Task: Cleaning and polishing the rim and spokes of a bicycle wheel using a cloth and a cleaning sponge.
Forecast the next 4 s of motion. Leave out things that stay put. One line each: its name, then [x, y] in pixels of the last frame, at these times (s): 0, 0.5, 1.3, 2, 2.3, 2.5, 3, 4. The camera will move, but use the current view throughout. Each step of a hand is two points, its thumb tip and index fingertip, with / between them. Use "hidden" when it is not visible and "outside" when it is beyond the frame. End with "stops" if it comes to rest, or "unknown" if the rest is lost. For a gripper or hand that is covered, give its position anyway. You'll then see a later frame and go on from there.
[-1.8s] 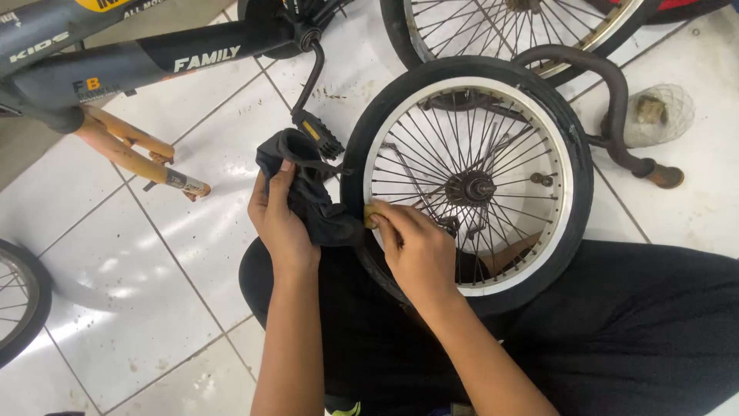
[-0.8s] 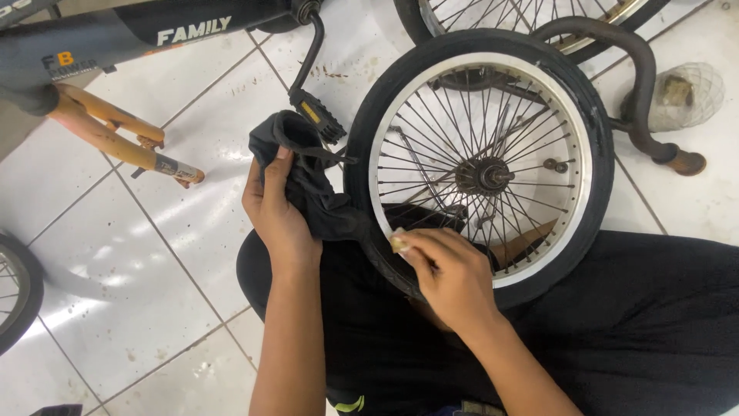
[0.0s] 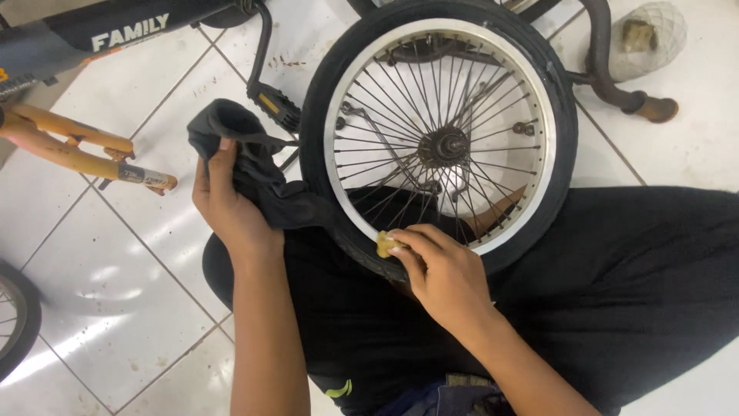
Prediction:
small yellow sponge: [386, 244] [420, 254] [479, 243] [520, 226] [497, 237] [531, 195] [545, 170] [534, 106]
dark grey cloth: [252, 164] [249, 166] [264, 161] [262, 160] [262, 159] [262, 159] [262, 159] [280, 147]
left hand: [232, 138]/[233, 129] [228, 143]/[225, 138] [244, 139]/[250, 132] [246, 137]/[252, 128] [246, 136]/[249, 124] [245, 133]/[253, 125] [244, 131]/[243, 118] [263, 114]/[254, 98]
right hand: [391, 247]/[393, 237] [428, 258]/[428, 252] [491, 255]/[485, 243] [540, 243]/[528, 231] [509, 254]/[510, 246] [541, 209]/[539, 203] [559, 178]/[547, 172] [548, 118]/[543, 103]

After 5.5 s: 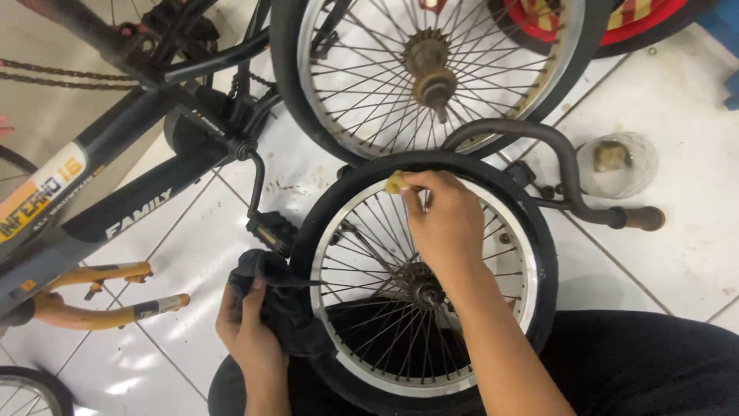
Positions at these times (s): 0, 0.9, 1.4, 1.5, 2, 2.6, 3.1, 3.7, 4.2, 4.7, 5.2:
small yellow sponge: [396, 183] [310, 262] [314, 297] [318, 315] [326, 324] [327, 335] [322, 333] [359, 373] [385, 388] [377, 384] [389, 386]
dark grey cloth: [279, 303] [243, 326] [238, 334] [236, 335] [237, 347] [234, 351] [232, 356] [240, 346] stops
left hand: [261, 281]/[261, 266] [221, 305]/[233, 298] [212, 313]/[224, 305] [214, 315]/[224, 307] [210, 326]/[219, 318] [208, 330]/[217, 326] [205, 332]/[214, 329] [214, 326]/[219, 320] [221, 327]/[223, 315] [224, 335]/[224, 315] [228, 330]/[227, 310]
right hand: [404, 191]/[405, 182] [318, 272]/[315, 267] [330, 301]/[326, 297] [328, 320]/[328, 316] [314, 343]/[333, 318] [336, 345]/[336, 335] [331, 344]/[329, 337] [367, 381]/[369, 364] [389, 380]/[383, 369] [382, 392]/[385, 371] [396, 395]/[402, 395]

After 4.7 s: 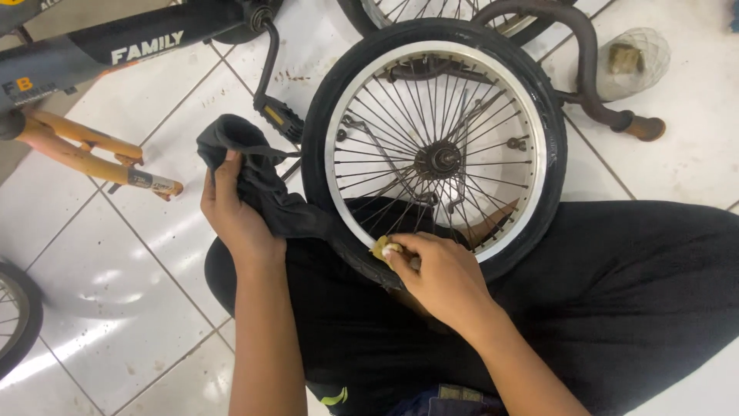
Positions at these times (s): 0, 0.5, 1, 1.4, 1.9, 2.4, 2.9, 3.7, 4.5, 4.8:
small yellow sponge: [383, 247] [393, 252] [420, 265] [451, 260] [488, 239] [491, 234] [503, 225] [525, 169] [520, 171] [522, 159]
dark grey cloth: [254, 178] [255, 177] [261, 176] [263, 177] [266, 172] [265, 166] [279, 182] [309, 184] [308, 185] [309, 177]
left hand: [239, 156]/[238, 146] [243, 155]/[241, 145] [245, 153]/[244, 144] [244, 144]/[245, 146] [249, 147]/[251, 133] [250, 146]/[245, 130] [263, 150]/[266, 149] [296, 142]/[292, 138] [296, 148]/[287, 142] [299, 146]/[288, 143]
right hand: [389, 250]/[390, 240] [400, 260]/[405, 262] [431, 271]/[437, 270] [454, 270]/[463, 265] [501, 246]/[499, 238] [509, 255]/[498, 241] [529, 249]/[521, 245] [555, 184]/[542, 180] [550, 188]/[533, 168] [546, 173]/[535, 167]

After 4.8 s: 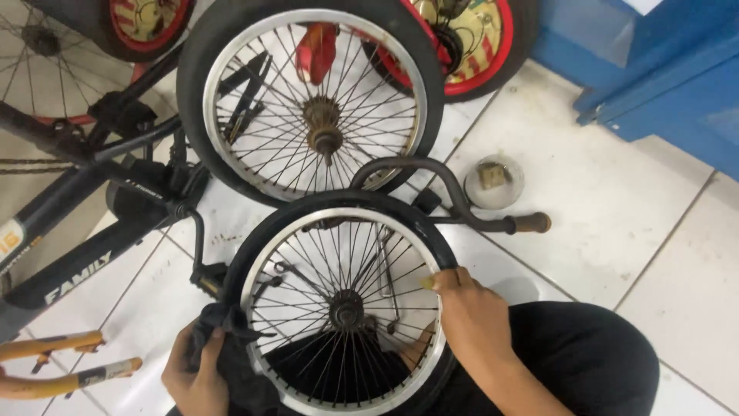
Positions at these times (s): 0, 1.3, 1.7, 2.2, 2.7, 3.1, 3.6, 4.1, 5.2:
small yellow sponge: [427, 282] [353, 206] [304, 217] [270, 233] [260, 245] [239, 298] [254, 376] [276, 386] [342, 402]
dark grey cloth: [234, 352] [234, 350] [233, 353] [225, 352] [223, 355] [219, 355] [186, 379] [187, 382] [181, 403]
left hand: [219, 329]/[211, 325] [223, 323]/[225, 323] [225, 326]/[227, 316] [215, 327]/[223, 327] [209, 330]/[218, 323] [198, 333]/[209, 322] [162, 358]/[170, 362] [162, 365]/[174, 362] [158, 376]/[162, 399]
right hand: [451, 291]/[440, 288] [358, 212]/[362, 206] [306, 225]/[311, 215] [276, 240]/[278, 234] [262, 250]/[271, 241] [255, 311]/[245, 303] [257, 379]/[264, 368] [278, 393]/[287, 379] [350, 406]/[352, 400]

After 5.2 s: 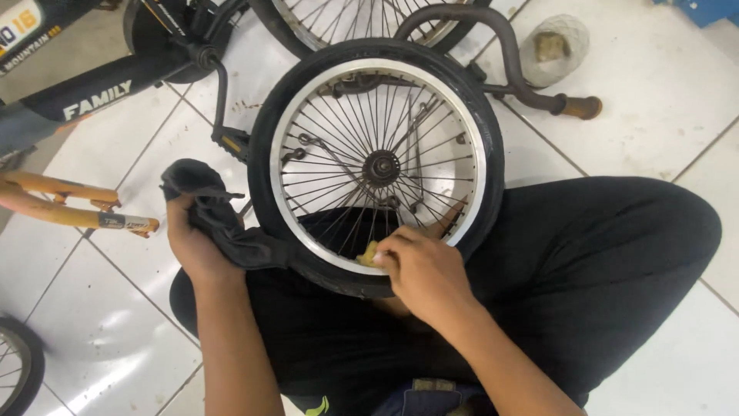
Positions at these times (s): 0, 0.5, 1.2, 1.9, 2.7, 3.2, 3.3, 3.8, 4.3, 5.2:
small yellow sponge: [369, 254] [397, 257] [404, 258] [407, 232] [377, 194] [372, 205] [368, 217] [361, 191] [365, 181] [302, 214]
left hand: [194, 184]/[198, 206] [200, 179]/[206, 198] [198, 183]/[212, 182] [206, 183]/[209, 194] [201, 183]/[204, 190] [203, 185]/[205, 190] [204, 184]/[205, 189] [204, 184]/[208, 186] [207, 188]/[210, 183] [205, 193]/[210, 192]
right hand: [378, 257]/[379, 255] [402, 261]/[405, 266] [415, 262]/[412, 262] [417, 237]/[420, 235] [380, 201]/[382, 201] [376, 212]/[380, 208] [371, 225]/[372, 224] [360, 200]/[367, 197] [371, 185]/[375, 181] [304, 224]/[301, 220]

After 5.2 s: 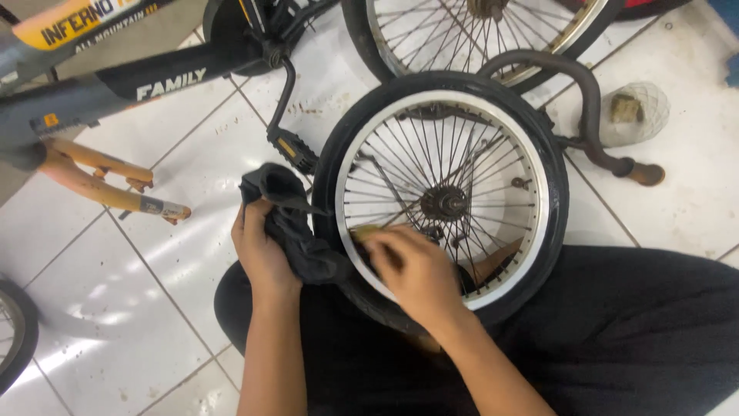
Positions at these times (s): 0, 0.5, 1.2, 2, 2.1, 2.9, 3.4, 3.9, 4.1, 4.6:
small yellow sponge: [364, 235] [353, 209] [418, 185] [386, 156] [410, 173] [401, 138] [384, 124] [405, 154] [422, 162] [419, 101]
dark grey cloth: [288, 224] [293, 218] [296, 212] [298, 213] [297, 215] [297, 213] [296, 215] [301, 211] stops
left hand: [272, 197]/[276, 196] [274, 189]/[276, 193] [274, 191]/[286, 195] [275, 191]/[287, 193] [274, 192]/[286, 185] [273, 185]/[286, 175] [273, 187]/[283, 179] [283, 185]/[290, 175] stops
right hand: [365, 245]/[362, 240] [350, 221]/[349, 216] [422, 209]/[416, 188] [402, 169]/[385, 150] [421, 176]/[418, 169] [408, 149]/[394, 143] [394, 129]/[388, 120] [418, 158]/[404, 153] [433, 172]/[425, 168] [421, 113]/[420, 103]

